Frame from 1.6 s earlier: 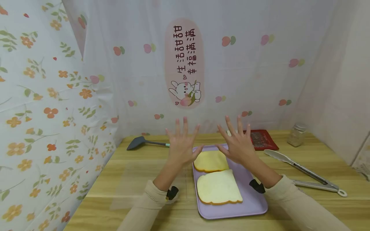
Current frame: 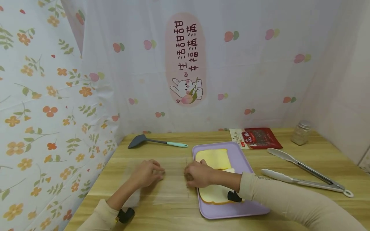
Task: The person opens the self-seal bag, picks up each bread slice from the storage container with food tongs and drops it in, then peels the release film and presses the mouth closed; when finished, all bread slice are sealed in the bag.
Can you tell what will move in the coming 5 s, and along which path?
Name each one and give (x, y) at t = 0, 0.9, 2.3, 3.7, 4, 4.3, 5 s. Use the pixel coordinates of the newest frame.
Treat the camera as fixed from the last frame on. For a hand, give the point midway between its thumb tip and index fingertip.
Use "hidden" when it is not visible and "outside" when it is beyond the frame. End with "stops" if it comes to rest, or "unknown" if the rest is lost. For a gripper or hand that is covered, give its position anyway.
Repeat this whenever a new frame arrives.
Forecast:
left hand: (165, 175) (165, 173) (163, 170) stops
right hand: (188, 182) (190, 184) (182, 180) (179, 184) stops

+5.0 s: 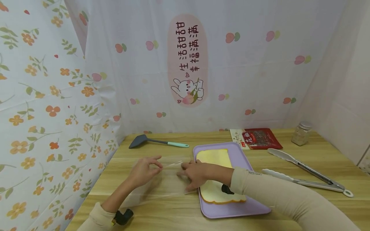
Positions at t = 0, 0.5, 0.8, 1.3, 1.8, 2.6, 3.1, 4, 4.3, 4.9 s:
metal tongs with white tips: (307, 175) (307, 175) (307, 175) (307, 175) (307, 175) (307, 175) (302, 173) (301, 174) (300, 173) (287, 176)
right hand: (182, 185) (184, 183) (188, 182) (206, 176) (237, 171) (271, 166) (288, 169) (293, 172) (292, 170) (276, 173)

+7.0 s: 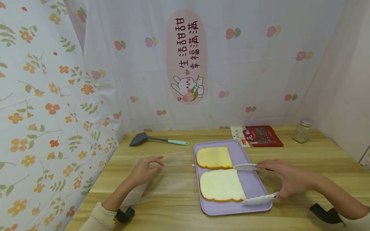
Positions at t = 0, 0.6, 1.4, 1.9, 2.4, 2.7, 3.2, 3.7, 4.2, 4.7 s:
metal tongs with white tips: (276, 181) (268, 180) (262, 180) (262, 179) (262, 178) (261, 176) (252, 172) (241, 168) (240, 167) (231, 167)
white bread slice: (222, 185) (222, 185) (222, 185) (222, 185) (222, 185) (220, 182) (211, 175) (202, 171) (202, 170) (193, 170)
right hand: (266, 184) (258, 183) (253, 183) (254, 183) (254, 183) (254, 180) (244, 174) (232, 171) (232, 169) (223, 169)

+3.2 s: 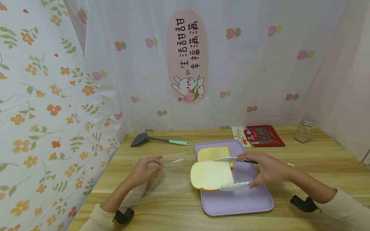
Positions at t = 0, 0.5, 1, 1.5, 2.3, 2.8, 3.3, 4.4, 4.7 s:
metal tongs with white tips: (253, 172) (242, 169) (241, 167) (232, 167) (221, 167) (214, 168) (213, 167) (208, 169) (203, 170)
white bread slice: (212, 175) (203, 172) (202, 171) (194, 170) (185, 171) (179, 172) (178, 174) (172, 176) (168, 176)
right hand: (245, 174) (233, 171) (233, 169) (224, 169) (213, 171) (207, 172) (205, 171) (200, 174) (196, 175)

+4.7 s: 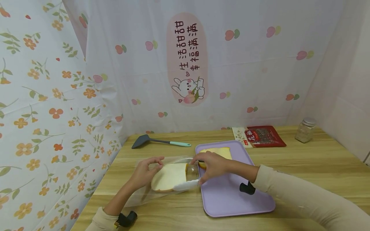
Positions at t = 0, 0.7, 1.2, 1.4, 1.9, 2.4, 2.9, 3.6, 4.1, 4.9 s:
metal tongs with white tips: (204, 171) (199, 172) (199, 172) (200, 172) (201, 172) (203, 171) (205, 171) (209, 171) (210, 175) (210, 176)
right hand: (197, 176) (192, 176) (192, 176) (192, 175) (194, 176) (195, 175) (198, 174) (201, 176) (202, 179) (203, 181)

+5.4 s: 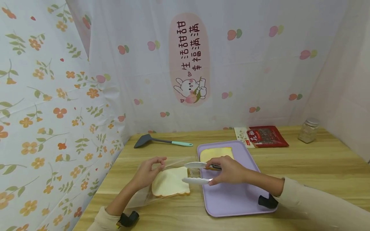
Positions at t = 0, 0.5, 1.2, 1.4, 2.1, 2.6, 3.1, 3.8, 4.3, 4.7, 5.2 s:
metal tongs with white tips: (218, 174) (234, 171) (247, 170) (252, 170) (260, 168) (262, 165) (262, 162) (260, 158) stops
right hand: (210, 178) (225, 174) (239, 171) (243, 170) (251, 168) (253, 165) (254, 162) (251, 159) (247, 159) (248, 161) (252, 162)

